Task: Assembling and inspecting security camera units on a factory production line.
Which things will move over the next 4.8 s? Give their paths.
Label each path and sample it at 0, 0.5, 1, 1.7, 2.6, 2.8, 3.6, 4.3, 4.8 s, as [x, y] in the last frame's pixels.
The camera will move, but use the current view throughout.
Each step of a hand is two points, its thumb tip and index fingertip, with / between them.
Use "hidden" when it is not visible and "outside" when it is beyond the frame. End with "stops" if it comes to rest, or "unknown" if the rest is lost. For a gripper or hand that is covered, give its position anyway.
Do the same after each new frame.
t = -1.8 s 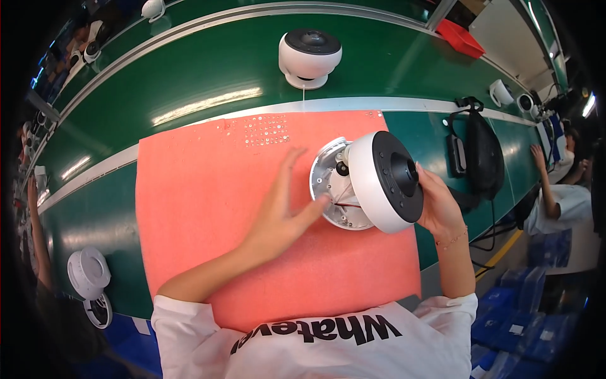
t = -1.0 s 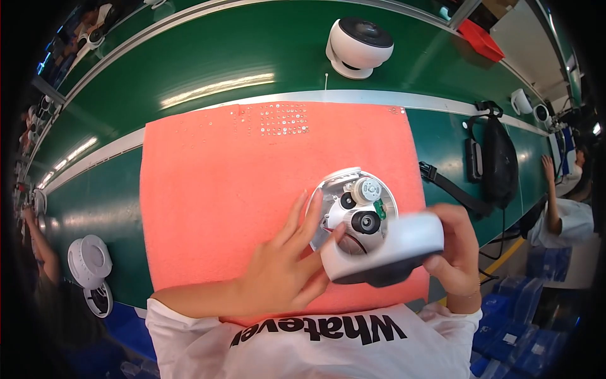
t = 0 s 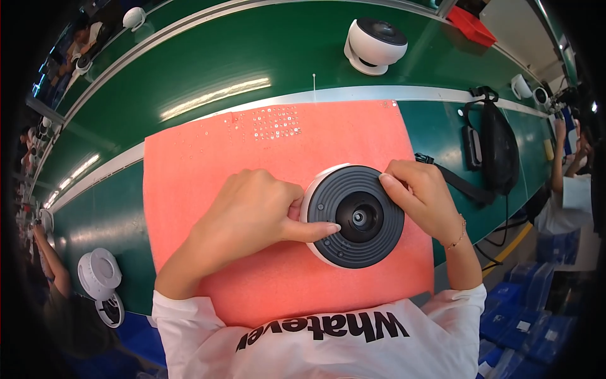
black and white camera front cover: [356, 217] [352, 214] [340, 225] [129, 133] [230, 47] stops
white camera body with stand: [322, 180] [323, 179] [327, 172] [160, 75] [223, 80] stops
black and white camera front cover: [110, 310] [110, 310] [110, 310] [110, 310] [110, 310] [110, 310] [110, 310] [116, 236] [184, 240]
white camera body with stand: [99, 273] [99, 273] [99, 273] [99, 273] [99, 273] [99, 273] [90, 258] [162, 218] [223, 210]
left hand: [317, 234]/[279, 221] [322, 227]/[278, 215] [322, 246]/[303, 152] [113, 129]/[153, 77] [146, 120]/[122, 132] [88, 235]/[60, 252] [87, 280]/[101, 263] [164, 260]/[153, 230] [241, 267]/[226, 231]
right hand: [379, 187]/[392, 191] [371, 250]/[347, 206] [332, 229]/[351, 144] [172, 156]/[200, 38] [246, 108]/[238, 106] [253, 114]/[242, 114] [235, 134]/[230, 135] [190, 163]/[189, 135] [227, 180]/[215, 154]

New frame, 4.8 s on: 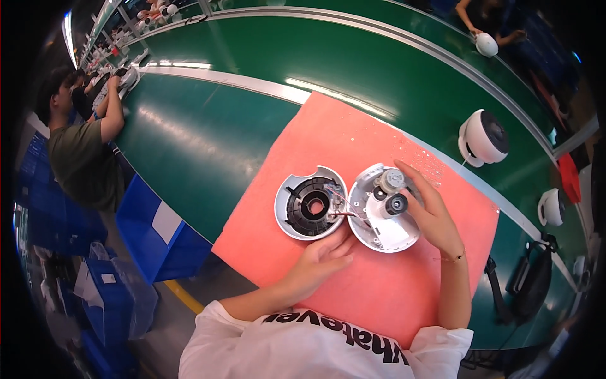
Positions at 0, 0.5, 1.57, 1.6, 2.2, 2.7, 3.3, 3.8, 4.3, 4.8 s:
black and white camera front cover: [312, 204] [313, 197] [312, 238] [312, 238] [323, 254] [375, 276] [376, 267] [362, 247] [353, 267] [353, 266]
left hand: [352, 257]/[348, 222] [258, 247]/[263, 222] [265, 218]/[310, 202] [264, 219]/[311, 202] [268, 235]/[318, 221] [344, 282]/[355, 252] [349, 279]/[346, 250] [337, 264]/[330, 226] [323, 257]/[331, 226] [325, 263]/[328, 227]
right hand: [402, 191]/[397, 166] [294, 230]/[279, 203] [292, 296]/[275, 273] [293, 296]/[276, 273] [315, 306]/[305, 294] [382, 302]/[408, 266] [393, 286]/[420, 243] [397, 277]/[419, 234] [391, 291]/[407, 267] [385, 292]/[406, 261]

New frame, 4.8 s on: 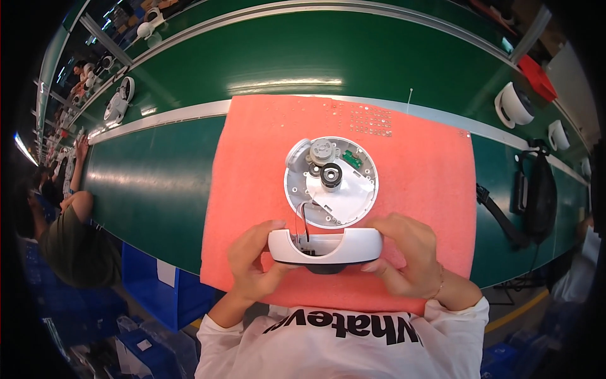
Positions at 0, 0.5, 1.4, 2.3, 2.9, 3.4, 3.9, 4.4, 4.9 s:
black and white camera front cover: [325, 249] [317, 227] [321, 209] [341, 197] [350, 239] [351, 223] [300, 151] [365, 268] [344, 235]
white camera body with stand: [330, 181] [330, 181] [330, 181] [330, 181] [330, 181] [330, 181] [339, 201] [331, 206] [331, 206]
left hand: [295, 256]/[280, 222] [292, 248]/[267, 202] [297, 245]/[278, 213] [318, 237]/[298, 211] [325, 261]/[320, 219] [322, 248]/[310, 187] [256, 180]/[279, 174] [326, 288]/[330, 248] [306, 269]/[303, 236]
right hand: [359, 267]/[365, 228] [370, 248]/[360, 195] [357, 246]/[359, 183] [345, 249]/[384, 163] [345, 265]/[354, 208] [354, 271]/[365, 147] [364, 189]/[356, 156] [383, 290]/[389, 231] [375, 248]/[372, 190]

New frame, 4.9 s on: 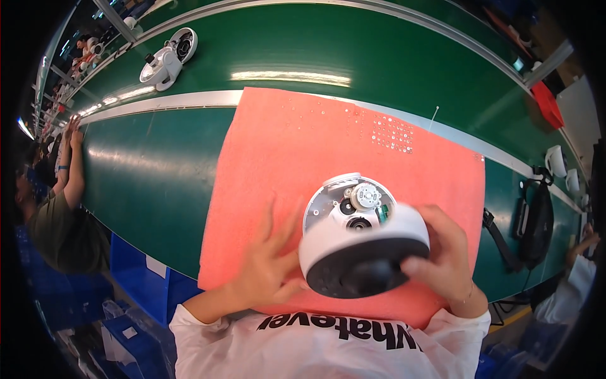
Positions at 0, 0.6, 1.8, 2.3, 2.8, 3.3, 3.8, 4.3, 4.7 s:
black and white camera front cover: [365, 255] [356, 233] [355, 224] [352, 223] [349, 219] [357, 232] [292, 79] [386, 60] [411, 70]
white camera body with stand: [348, 200] [348, 200] [327, 179] [323, 181] [318, 178] [352, 184] [340, 42] [385, 90] [396, 85]
white camera body with stand: [161, 68] [161, 68] [161, 68] [161, 68] [161, 68] [161, 68] [161, 68] [161, 68] [283, 38]
left hand: [316, 280]/[314, 246] [298, 281]/[312, 237] [325, 235]/[282, 221] [323, 236]/[280, 228] [315, 232]/[276, 220] [337, 256]/[326, 157] [236, 57]/[284, 39] [332, 44]/[326, 68] [265, 49]/[271, 57]
right hand: [393, 270]/[395, 212] [380, 230]/[375, 194] [379, 185]/[405, 213] [362, 211]/[389, 191] [354, 237]/[361, 173] [347, 241]/[379, 154] [313, 121]/[390, 36] [414, 68]/[399, 69] [440, 77]/[415, 79]

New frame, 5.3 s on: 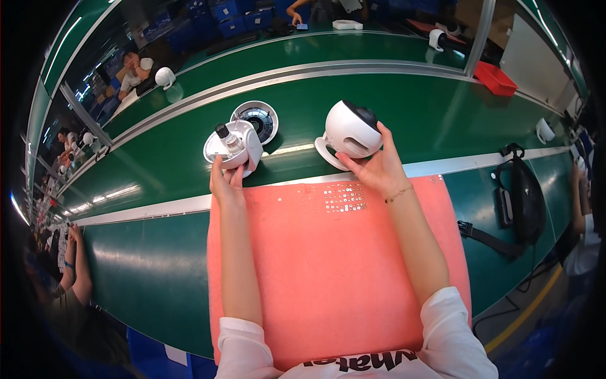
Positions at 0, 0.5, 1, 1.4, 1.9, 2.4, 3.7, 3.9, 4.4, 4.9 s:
black and white camera front cover: [359, 121] [353, 119] [332, 124] [334, 125] [489, 125] stops
white camera body with stand: [345, 141] [351, 148] [361, 113] [339, 151] [479, 138] stops
black and white camera front cover: [255, 122] [278, 106] [277, 207] [320, 230] [333, 200] [397, 309] [342, 307] [342, 309] [339, 307] [337, 308]
white camera body with stand: [233, 147] [227, 139] [229, 170] [257, 183] [226, 193] [315, 273] [314, 275] [310, 278] stops
left hand: [217, 155]/[221, 156] [190, 148]/[207, 150] [191, 157]/[207, 150] [240, 138]/[258, 148] [235, 141]/[248, 157] [354, 242]/[353, 253] [309, 327]/[284, 313] [317, 327]/[279, 321] [313, 324]/[276, 318] [308, 327]/[276, 317]
right hand: [379, 123]/[357, 130] [356, 132]/[371, 128] [333, 150]/[379, 112] [351, 132]/[347, 133] [347, 261]/[323, 243] [408, 314]/[413, 269] [353, 281]/[371, 275] [354, 275]/[377, 279] [350, 343]/[318, 327] [350, 331]/[323, 311]

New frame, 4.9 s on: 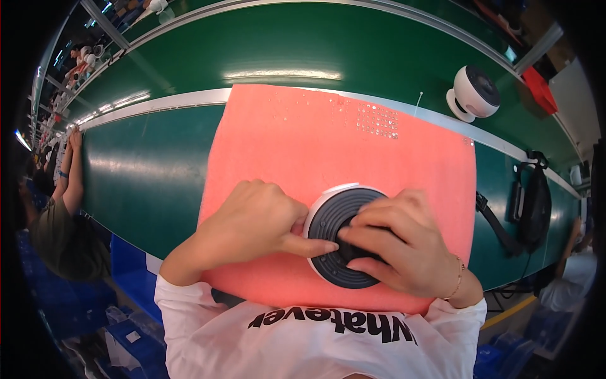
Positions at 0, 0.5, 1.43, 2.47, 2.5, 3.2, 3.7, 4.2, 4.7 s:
black and white camera front cover: [350, 237] [352, 241] [275, 78] [357, 49] [357, 48] [359, 111] [375, 135] [351, 161] [350, 151]
white camera body with stand: [331, 192] [344, 189] [315, 33] [349, 86] [349, 85] [351, 152] [338, 164] [346, 102] [356, 96]
left hand: [317, 251]/[283, 234] [333, 252]/[331, 199] [206, 73]/[252, 45] [336, 54]/[311, 44] [340, 53]/[308, 41] [329, 102]/[325, 100] [361, 201]/[320, 114] [334, 202]/[319, 146] [331, 188]/[320, 148]
right hand: [363, 266]/[346, 235] [367, 234]/[370, 192] [303, 129]/[369, 14] [367, 65]/[372, 55] [364, 68]/[372, 55] [372, 170]/[389, 82] [382, 192]/[370, 98] [358, 212]/[424, 112] [349, 202]/[389, 135]

